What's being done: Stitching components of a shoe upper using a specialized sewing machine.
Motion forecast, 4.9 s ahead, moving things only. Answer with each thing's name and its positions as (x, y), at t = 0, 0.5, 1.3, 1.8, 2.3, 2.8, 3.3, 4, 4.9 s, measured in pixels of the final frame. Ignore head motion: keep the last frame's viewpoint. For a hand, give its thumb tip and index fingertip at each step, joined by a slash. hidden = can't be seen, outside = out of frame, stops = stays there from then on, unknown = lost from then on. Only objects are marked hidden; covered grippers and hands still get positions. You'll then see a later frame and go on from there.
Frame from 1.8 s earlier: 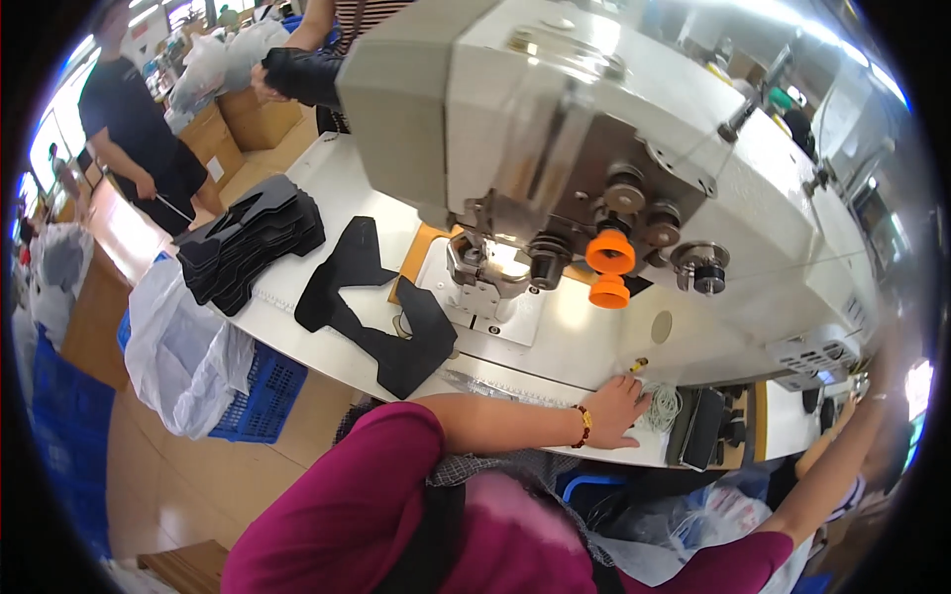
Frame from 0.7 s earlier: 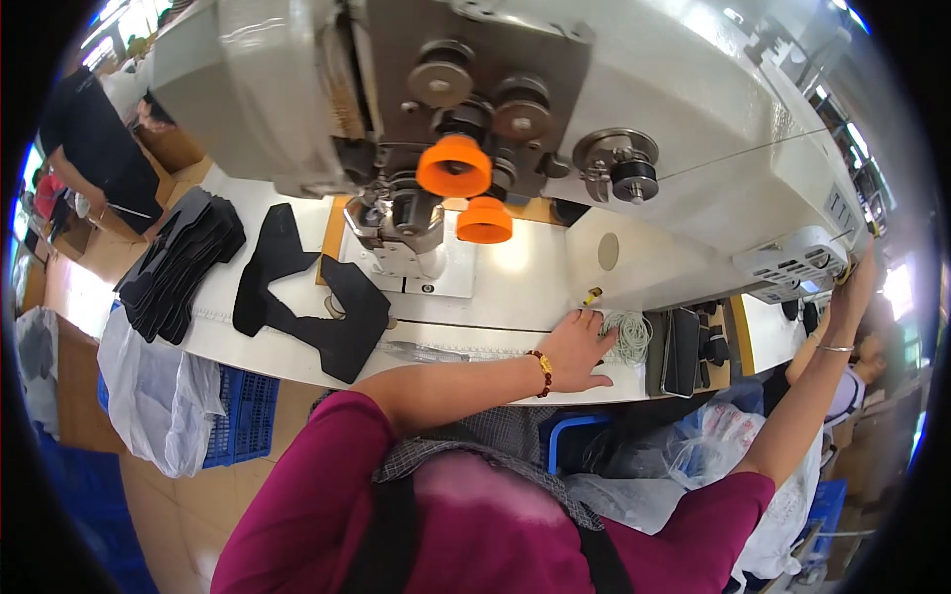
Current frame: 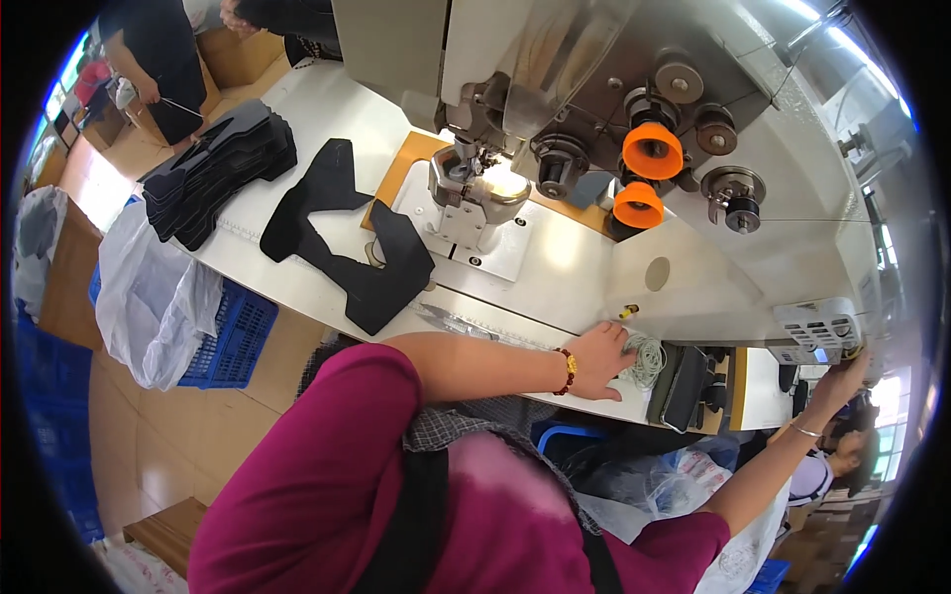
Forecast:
left hand: (617, 396)/(631, 349) (614, 395)/(625, 351) (616, 394)/(626, 349) (616, 395)/(628, 349) (616, 395)/(627, 349) (619, 394)/(634, 352) (609, 403)/(625, 379) (383, 313)/(388, 300) (363, 329)/(376, 267)
right hand: (860, 351)/(857, 334) (834, 357)/(840, 344) (870, 336)/(865, 311) (872, 337)/(867, 312) (872, 331)/(864, 305) (856, 354)/(855, 335) (875, 291)/(861, 302) (881, 291)/(872, 288) (850, 346)/(846, 328)

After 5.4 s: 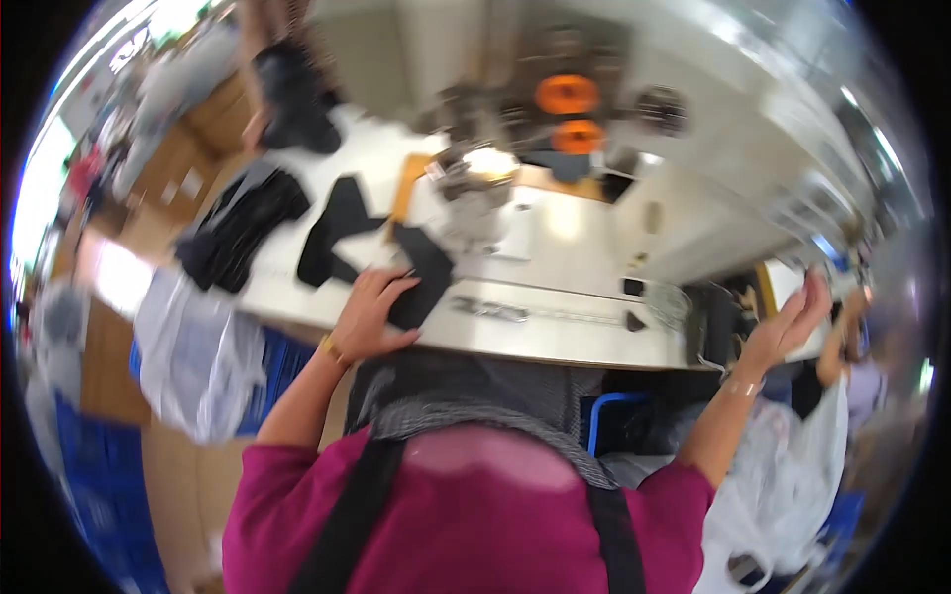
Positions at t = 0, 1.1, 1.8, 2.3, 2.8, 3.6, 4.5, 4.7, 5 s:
large black shoe upper panel: (374, 255) (374, 255) (363, 264) (353, 263) (370, 265) stops
white plastic bag of black pieces: (683, 461) (683, 461) (683, 461) (683, 461) (683, 461) (643, 507) (667, 517) (674, 511) (669, 486)
left hand: (412, 332)/(414, 281) (396, 357)/(388, 331) (320, 339)/(310, 326) (272, 318)/(269, 308) (335, 287)/(337, 273) (572, 438)/(586, 423) (556, 512)/(581, 509) (562, 502)/(584, 496) (543, 479)/(561, 470)
right hand: (802, 289)/(809, 269) (448, 291)/(463, 249) (442, 294)/(457, 241) (416, 299)/(429, 259) (753, 511)/(781, 526) (604, 539)/(606, 546) (615, 523)/(663, 522) (631, 533)/(658, 522) (627, 532)/(668, 518)

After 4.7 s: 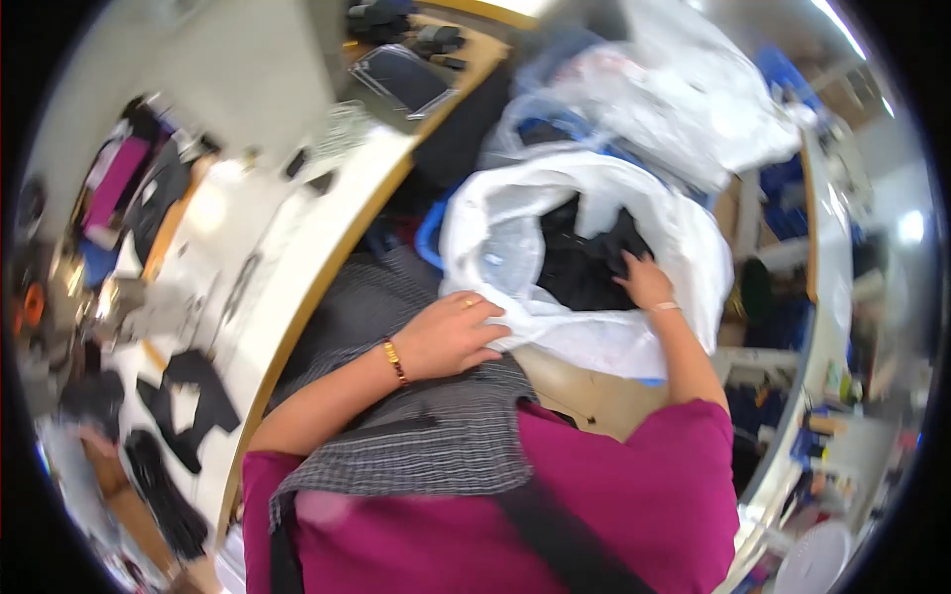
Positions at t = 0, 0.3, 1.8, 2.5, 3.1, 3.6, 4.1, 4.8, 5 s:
white plastic bag of black pieces: (587, 260) (513, 253) stops
bunch of small black fabric pieces: (606, 252) (599, 250) (641, 232) (238, 164) (218, 262) (232, 256) stops
small black fabric overlay piece: hidden hidden hidden (350, 230) (410, 370) (395, 325) (250, 339) (201, 399) (201, 382)
left hand: (495, 359)/(506, 332) (445, 370)/(447, 347) (330, 175)/(328, 163) (300, 293)/(270, 266) (410, 357)/(419, 319) (399, 349)/(389, 321) (220, 347)/(231, 347) (196, 375)/(201, 371) (193, 353)/(203, 351)
right hand: (620, 282)/(630, 250) (618, 284)/(634, 236) (691, 271)/(700, 253) (298, 185)/(304, 168) (284, 265)/(240, 237) (410, 302)/(408, 285) (304, 321)/(301, 317) (346, 212)/(334, 195) (298, 227)/(273, 191)

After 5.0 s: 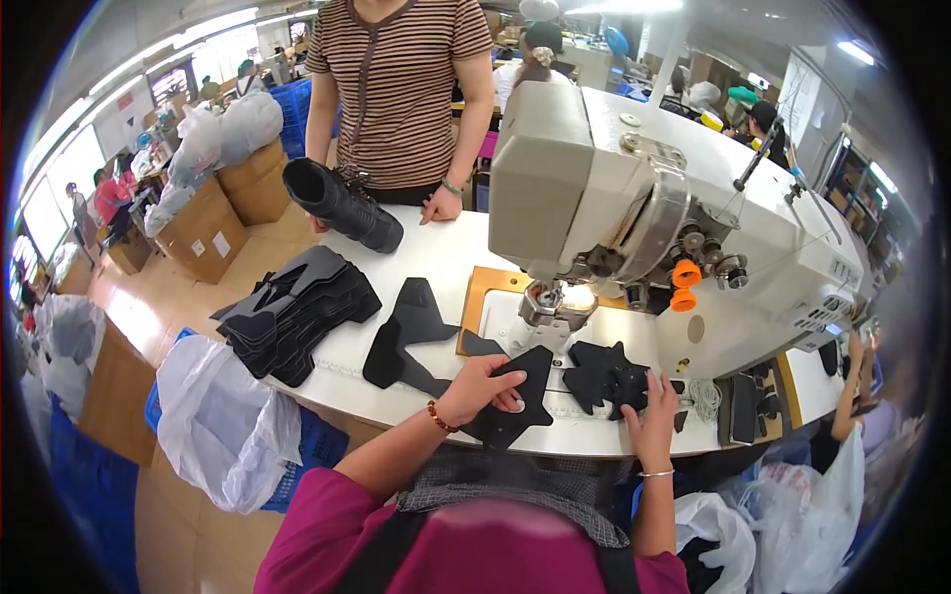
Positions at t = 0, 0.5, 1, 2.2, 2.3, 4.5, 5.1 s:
large black shoe upper panel: (421, 342) (421, 342) (421, 342) (421, 342) (421, 342) (536, 369) (539, 367)
bunch of small black fabric pieces: (606, 377) (600, 384) (629, 371) stops
small black fabric overlay piece: (514, 398) (526, 397) (492, 389) (427, 382) (427, 384) (488, 318) (499, 298)
left hand: (520, 373)/(519, 378) (509, 362)/(519, 363) (476, 354)/(490, 346) (443, 352)/(434, 359) (443, 357)/(433, 361) (541, 400)/(539, 329) (549, 389)/(549, 323)
right hand: (631, 408)/(652, 379) (626, 405)/(636, 368) (525, 397)/(518, 390) (564, 416)/(564, 393) (552, 419)/(552, 397) (870, 328)/(866, 319) (880, 308)/(870, 299)

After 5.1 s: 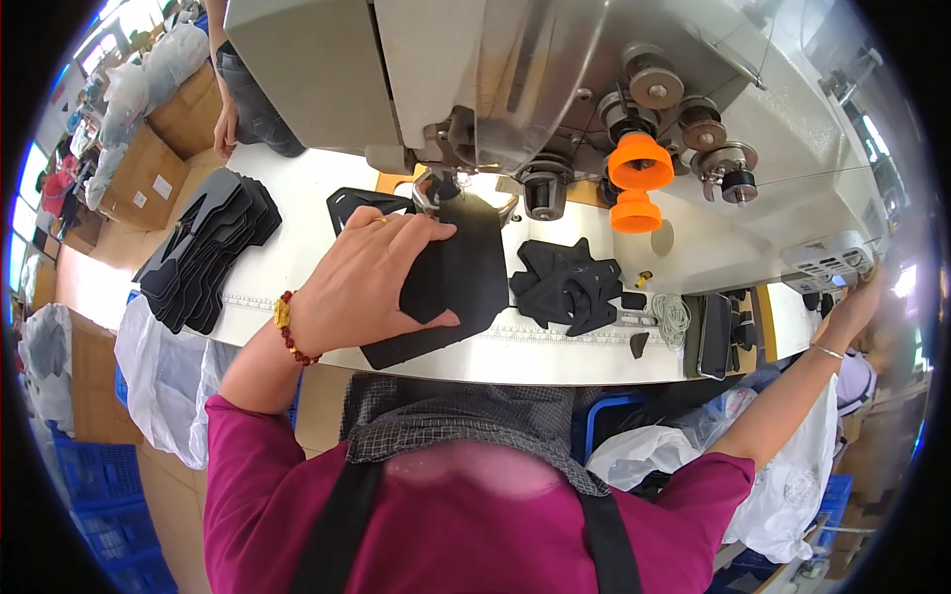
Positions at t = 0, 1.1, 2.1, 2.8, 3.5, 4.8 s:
small black fabric overlay piece: (361, 206) (375, 178) hidden hidden hidden hidden
left hand: (451, 320)/(445, 231) (448, 299)/(468, 220) (436, 310)/(465, 222) (449, 288)/(455, 221) (438, 292)/(457, 228) (427, 291)/(443, 234)
right hand: (879, 269)/(868, 253) (879, 260)/(872, 245) (481, 268)/(479, 222) (476, 275)/(483, 231) (474, 275)/(475, 251) (472, 277)/(480, 248)

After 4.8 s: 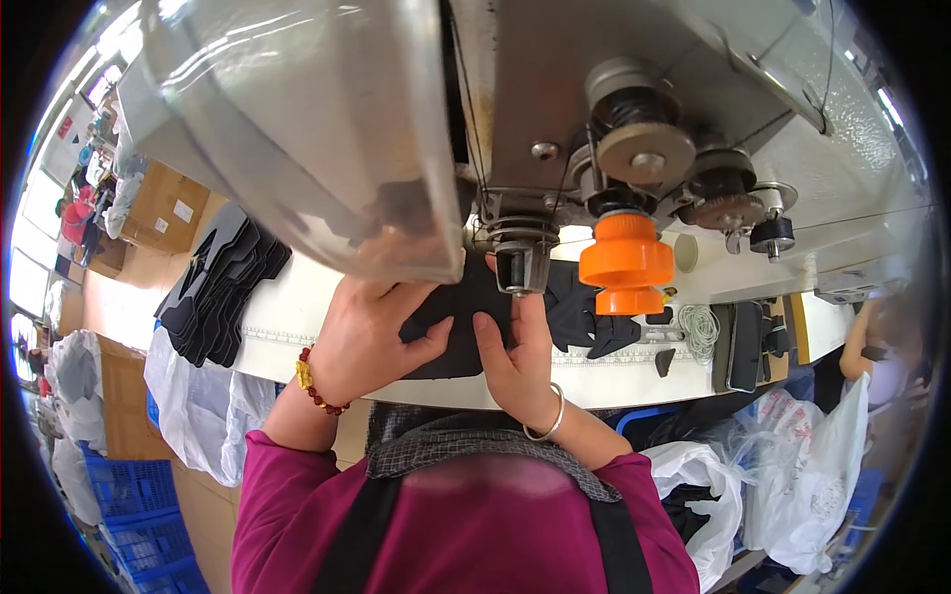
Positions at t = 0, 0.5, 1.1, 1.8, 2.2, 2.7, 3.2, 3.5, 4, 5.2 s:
large black shoe upper panel: (461, 319) (459, 322) (457, 326) (457, 326) (462, 328) (439, 324) (465, 315) (461, 313) (459, 311) (434, 323)
left hand: (435, 328)/(446, 270) (436, 324)/(453, 259) (418, 318)/(434, 267) (443, 363)/(457, 265) (435, 361)/(457, 265) (412, 360)/(449, 257) (442, 293)/(449, 263) (429, 293)/(438, 266) (430, 290)/(444, 259) (416, 291)/(435, 260)
right hand: (481, 312)/(487, 281) (496, 326)/(500, 258) (502, 304)/(494, 278) (505, 289)/(481, 254) (503, 284)/(474, 246) (506, 294)/(494, 270) unknown

